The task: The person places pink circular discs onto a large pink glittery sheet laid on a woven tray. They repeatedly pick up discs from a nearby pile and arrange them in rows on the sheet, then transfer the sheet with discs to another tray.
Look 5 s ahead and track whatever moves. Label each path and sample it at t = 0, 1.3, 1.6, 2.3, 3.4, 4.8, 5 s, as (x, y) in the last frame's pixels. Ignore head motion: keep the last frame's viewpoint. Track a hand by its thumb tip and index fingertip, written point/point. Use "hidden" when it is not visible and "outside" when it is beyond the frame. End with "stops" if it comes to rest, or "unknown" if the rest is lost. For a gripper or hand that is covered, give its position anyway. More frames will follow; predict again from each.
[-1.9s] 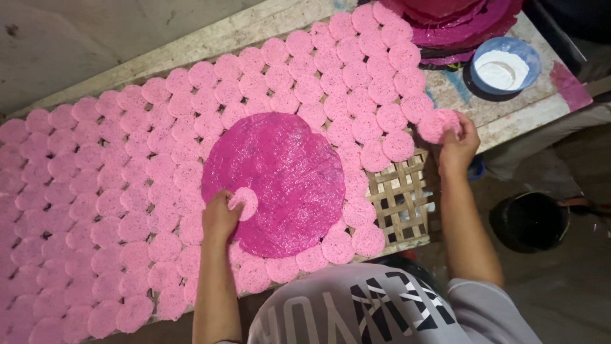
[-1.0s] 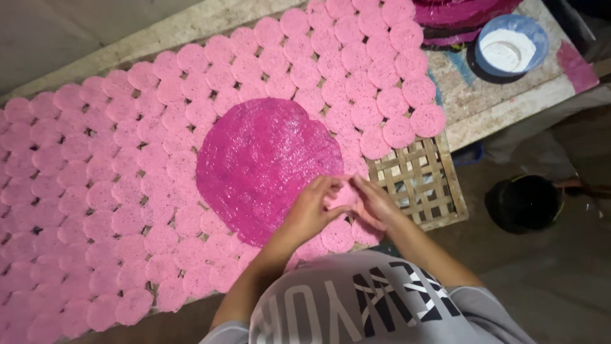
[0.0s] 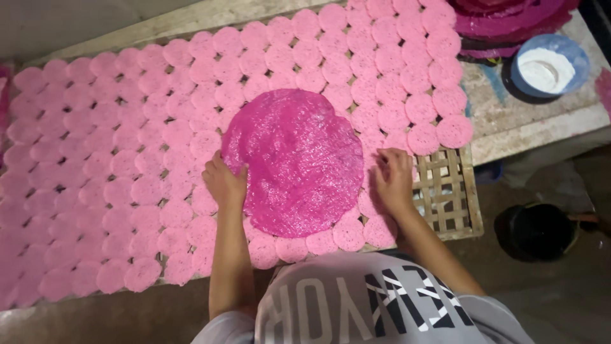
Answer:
round magenta glittery sheet: (292, 162) outside outside hidden hidden hidden hidden
left hand: (244, 169)/(217, 153) (185, 219)/(160, 212) (173, 216)/(147, 207) outside outside outside outside
right hand: (375, 166)/(381, 150) outside outside (84, 271)/(74, 255) outside (24, 183)/(18, 177) (6, 139)/(2, 130)

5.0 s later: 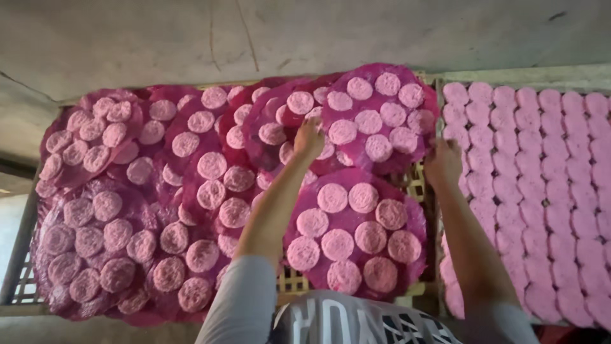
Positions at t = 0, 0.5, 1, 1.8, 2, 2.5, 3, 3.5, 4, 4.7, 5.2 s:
round magenta glittery sheet: (378, 117) (378, 120) (374, 172) (354, 234) (359, 235) (361, 233) (352, 234) (348, 232) (461, 264) outside outside
pink disc: hidden hidden hidden (366, 192) (366, 192) (366, 192) (366, 192) (364, 190) (530, 236) outside outside
pink disc: hidden hidden hidden (365, 217) (365, 217) (365, 217) (365, 217) (363, 218) (512, 268) outside outside
pink disc: hidden hidden hidden (331, 200) (331, 200) (331, 200) (331, 200) (335, 200) (504, 228) outside outside
pink disc: hidden hidden hidden (369, 235) (369, 235) (369, 235) (369, 235) (364, 236) (499, 289) outside outside
pink disc: hidden hidden hidden (397, 255) (397, 255) (397, 255) (397, 255) (403, 258) outside outside outside
pink disc: hidden hidden hidden hidden (301, 179) (294, 156) (313, 220) (312, 213) (449, 218) outside outside
pink disc: hidden hidden hidden (337, 239) (337, 239) (337, 239) (337, 239) (333, 238) (453, 261) outside outside
pink disc: hidden hidden hidden (375, 267) (375, 267) (375, 267) (375, 267) (374, 271) (492, 332) outside outside
pink disc: hidden hidden hidden (346, 275) (346, 275) (346, 275) (346, 275) (341, 275) (445, 309) outside outside
pink disc: hidden hidden hidden (306, 252) (306, 252) (306, 252) (306, 252) (310, 245) (430, 275) outside outside
left hand: (325, 123)/(323, 113) (332, 101)/(323, 100) (309, 139)/(308, 141) (300, 231)/(287, 210) (299, 229)/(291, 216) (295, 230)/(293, 222) (295, 235)/(290, 228) (295, 224)/(286, 213) (412, 213)/(414, 203) outside outside
right hand: (429, 145)/(430, 136) (430, 96)/(434, 91) (445, 150)/(451, 151) (388, 198)/(396, 181) (321, 166)/(323, 154) (293, 151)/(300, 148) (391, 201)/(399, 185) (398, 206)/(404, 195) (544, 277)/(542, 264) outside outside

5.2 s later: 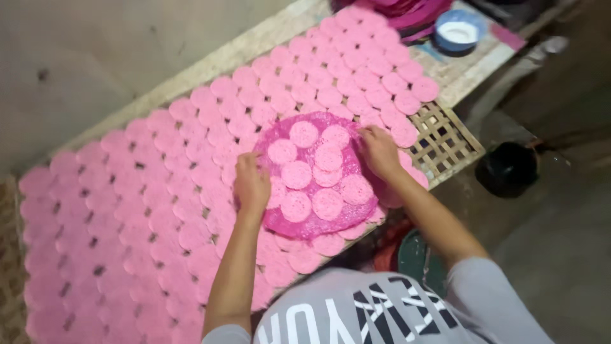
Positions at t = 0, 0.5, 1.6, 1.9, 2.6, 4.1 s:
pink disc: (334, 136) (362, 108) (471, 90) stops
pink disc: (328, 156) (342, 148) (445, 122) (469, 96) (510, 59) (510, 59)
pink disc: (304, 134) (301, 135) (301, 135) (305, 132) (406, 135) (472, 107)
pink disc: (327, 175) (335, 170) (335, 170) (335, 170) (335, 170) (423, 182)
left hand: (264, 165)/(260, 153) (317, 165)/(306, 157) (377, 149)/(368, 140) (317, 145)/(304, 133) (394, 145)/(388, 135) (342, 206)/(331, 195)
right hand: (359, 144)/(358, 133) (340, 127)/(332, 122) (399, 142)/(392, 138) (429, 108)/(426, 100) (402, 136)/(386, 146) (421, 185)/(420, 174)

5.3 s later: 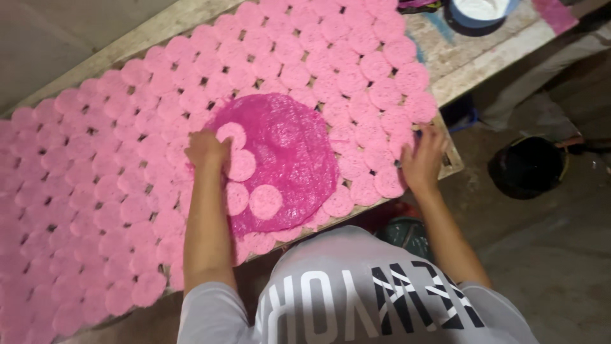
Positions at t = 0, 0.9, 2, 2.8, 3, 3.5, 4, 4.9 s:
round magenta glittery sheet: (267, 164) (267, 164) (267, 164) (267, 164) (267, 164) (267, 164) (265, 161) (284, 154)
pink disc: (230, 137) (402, 163) (416, 171) stops
pink disc: (241, 164) (246, 162) (431, 140) (428, 127) stops
pink disc: (265, 202) (265, 202) (268, 202) (329, 195) (396, 172) (437, 160) stops
pink disc: (235, 198) (235, 198) (235, 198) (235, 198) (235, 198) (236, 196) (237, 195) (254, 187)
pink disc: (214, 178) (214, 178) (214, 178) (214, 178) (214, 178) (214, 178) (212, 177) (232, 166)
left hand: (234, 136)/(207, 124) (254, 163)/(240, 145) (257, 193)/(258, 169) (331, 209)/(327, 186) (334, 191)/(324, 175) (253, 182)/(244, 174) (211, 179)/(196, 166) (231, 157)/(219, 155)
right hand: (406, 145)/(421, 124) (409, 168)/(409, 156) (432, 143)/(432, 135) (350, 185)/(331, 190) (403, 172)/(402, 160) (442, 160)/(453, 142) (331, 164)/(340, 145) (338, 143)/(342, 144)

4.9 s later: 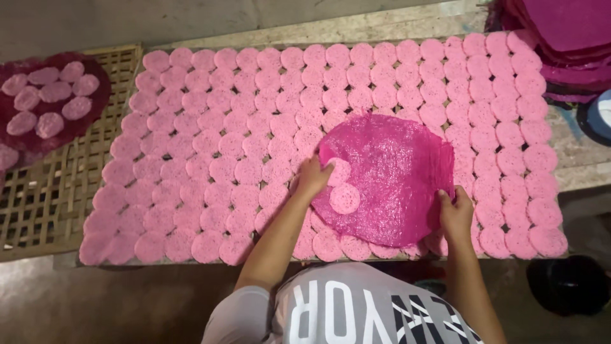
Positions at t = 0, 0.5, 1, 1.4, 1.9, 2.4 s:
round magenta glittery sheet: (384, 180) (385, 176) (391, 155) (203, 120) (56, 174) (58, 175)
pink disc: (345, 199) (346, 194) (345, 185) (162, 160) (38, 213) (42, 214)
pink disc: (336, 172) (339, 167) (348, 153) (179, 125) (46, 181) (50, 186)
left hand: (335, 163)/(320, 157) (338, 147)/(332, 141) (317, 135)/(315, 131) (86, 128)/(83, 117) outside (139, 219)/(148, 226)
right hand: (441, 190)/(443, 193) (441, 183)/(442, 186) (443, 154)/(442, 148) (221, 94)/(219, 87) (57, 136)/(47, 119) (344, 275)/(352, 275)

